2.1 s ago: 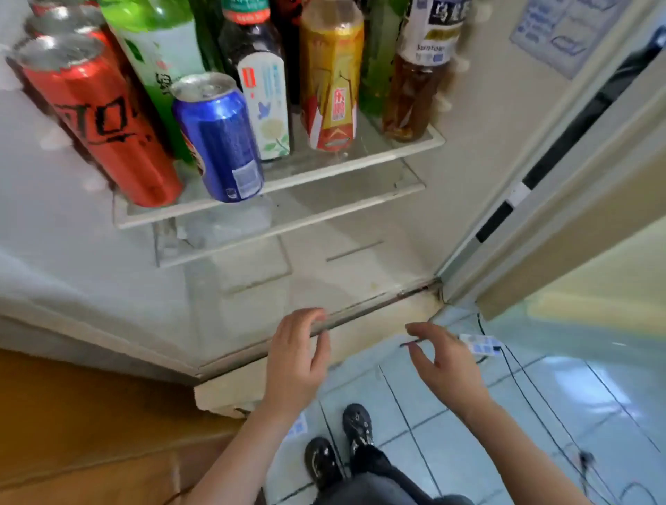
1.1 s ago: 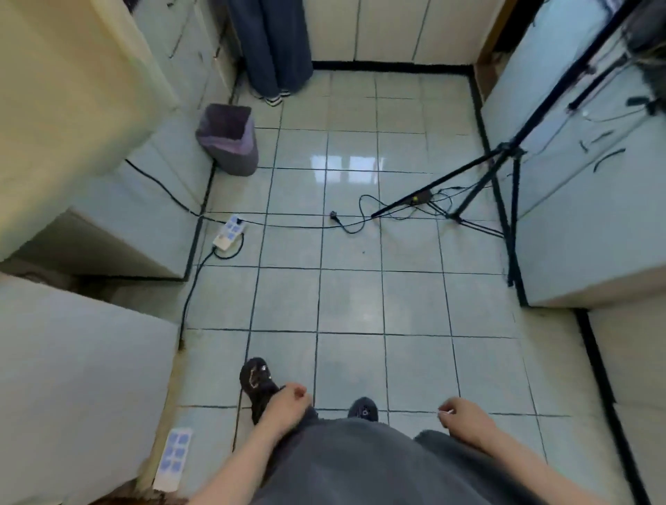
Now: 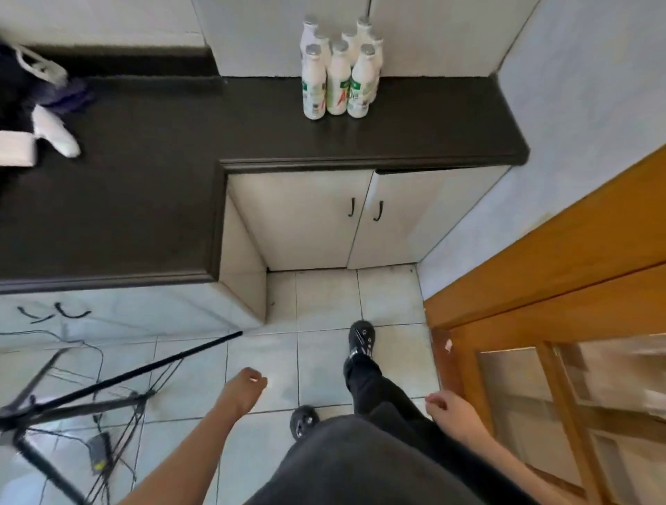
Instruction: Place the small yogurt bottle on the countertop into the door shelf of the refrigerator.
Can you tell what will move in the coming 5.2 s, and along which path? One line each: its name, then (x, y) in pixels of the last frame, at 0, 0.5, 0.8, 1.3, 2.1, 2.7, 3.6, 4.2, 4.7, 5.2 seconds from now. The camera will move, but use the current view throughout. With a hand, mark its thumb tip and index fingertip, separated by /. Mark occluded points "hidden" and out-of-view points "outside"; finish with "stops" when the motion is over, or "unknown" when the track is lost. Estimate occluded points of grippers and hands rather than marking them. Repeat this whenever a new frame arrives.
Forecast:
small white yogurt bottle: (313, 85) (313, 85) (313, 85) (313, 88) (294, 134) (331, 382) outside hidden hidden hidden
small white yogurt bottle: (361, 83) (361, 83) (361, 83) (361, 87) (345, 127) (311, 283) outside hidden hidden hidden
left hand: (263, 380)/(259, 380) (307, 234)/(307, 244) (310, 131)/(314, 128) (321, 59)/(313, 45) (284, 94)/(279, 89) (317, 388)/(306, 388) outside unknown
right hand: (426, 406)/(423, 403) (414, 206)/(410, 204) (392, 116)/(387, 109) (361, 61)/(369, 50) (344, 92)/(344, 90) (302, 269)/(293, 266) outside unknown

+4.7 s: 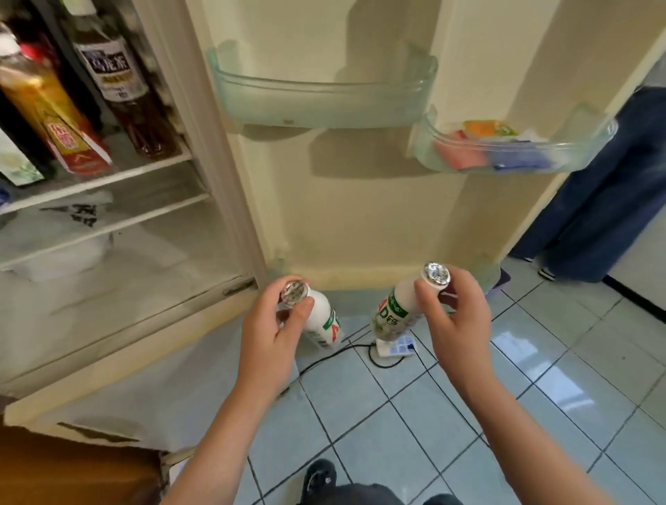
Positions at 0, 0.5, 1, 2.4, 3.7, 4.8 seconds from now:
small white yogurt bottle: (313, 314) (339, 258) (335, 278) hidden hidden hidden
small white yogurt bottle: (406, 304) (394, 262) (390, 279) hidden hidden hidden
left hand: (309, 297)/(308, 281) (342, 238)/(340, 227) (341, 266)/(339, 257) outside unknown
right hand: (422, 281)/(424, 274) (395, 245)/(405, 234) (388, 266)/(400, 257) outside unknown

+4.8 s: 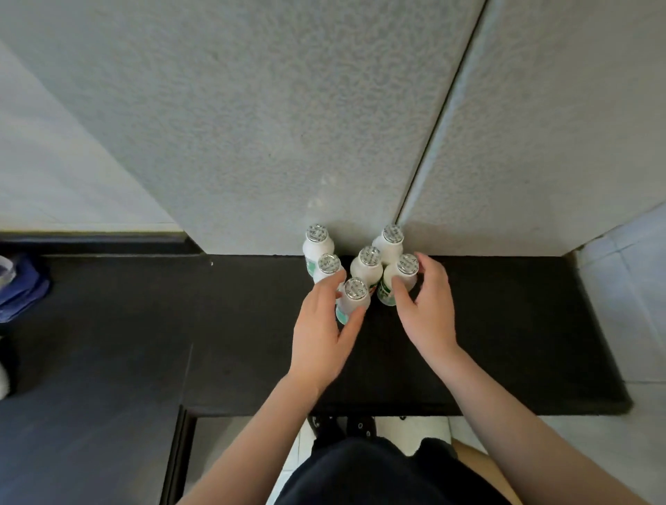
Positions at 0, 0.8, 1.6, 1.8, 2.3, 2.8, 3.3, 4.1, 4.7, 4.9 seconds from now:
small white yogurt bottle: (352, 301) (314, 372) outside outside hidden hidden hidden hidden hidden hidden
small white yogurt bottle: (399, 279) (387, 337) outside outside hidden hidden hidden hidden hidden hidden
left hand: (363, 305)/(344, 271) (303, 356)/(299, 332) outside outside unknown
right hand: (395, 277)/(411, 252) (384, 336)/(387, 307) outside outside unknown

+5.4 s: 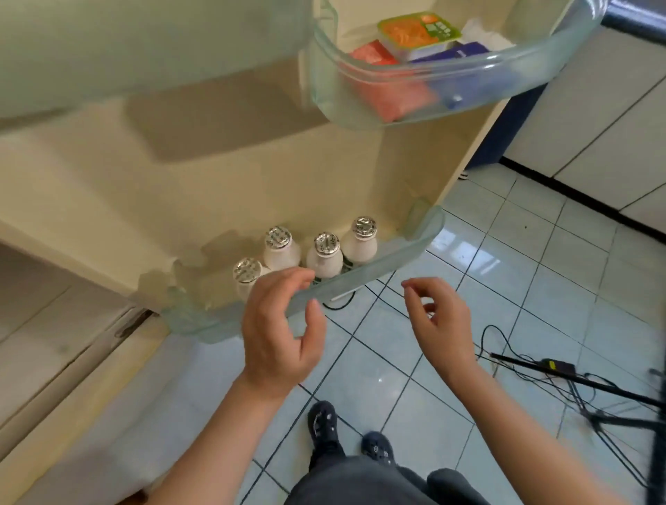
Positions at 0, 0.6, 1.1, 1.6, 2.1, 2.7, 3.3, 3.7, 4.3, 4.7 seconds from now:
left hand: (309, 292)/(306, 268) (402, 424)/(404, 435) outside outside outside unknown
right hand: (406, 289)/(399, 287) outside outside outside outside unknown

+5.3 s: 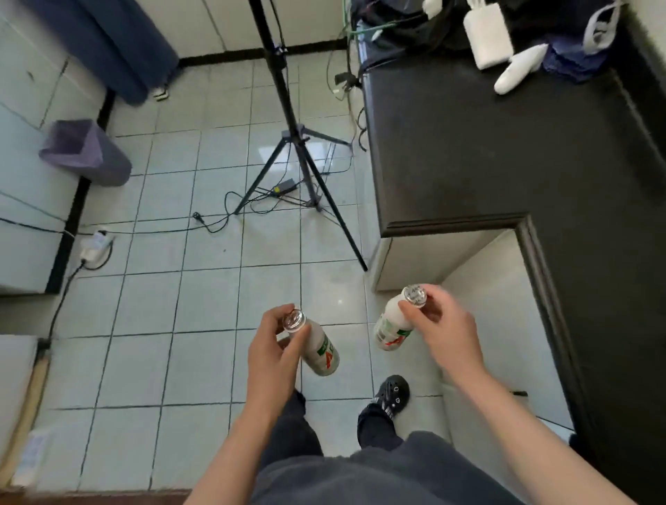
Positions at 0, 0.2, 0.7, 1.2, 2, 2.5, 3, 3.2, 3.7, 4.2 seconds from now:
small white yogurt bottle: (313, 344) (256, 356) outside outside outside outside outside outside outside outside
small white yogurt bottle: (399, 319) (327, 321) (30, 345) outside outside outside outside outside stops
left hand: (304, 326)/(300, 310) (234, 342)/(223, 327) outside outside outside outside outside outside outside outside
right hand: (401, 303)/(406, 295) (317, 306)/(321, 297) outside outside outside outside outside outside outside outside

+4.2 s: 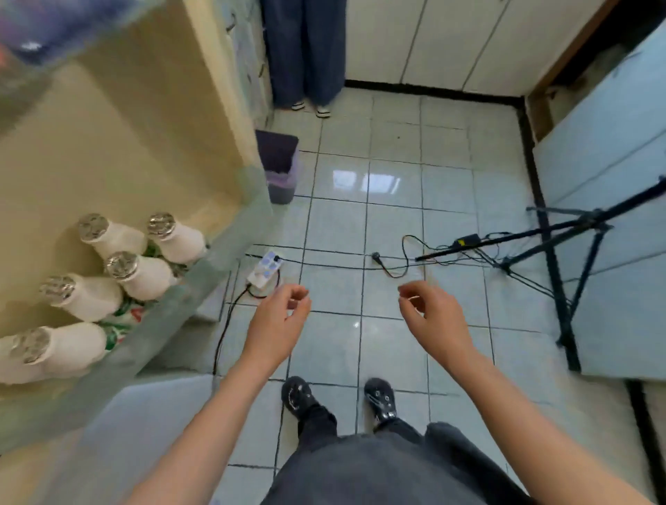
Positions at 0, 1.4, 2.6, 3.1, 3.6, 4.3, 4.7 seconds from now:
left hand: (308, 296)/(309, 294) outside outside outside outside outside outside
right hand: (401, 299)/(397, 290) outside outside outside outside outside outside

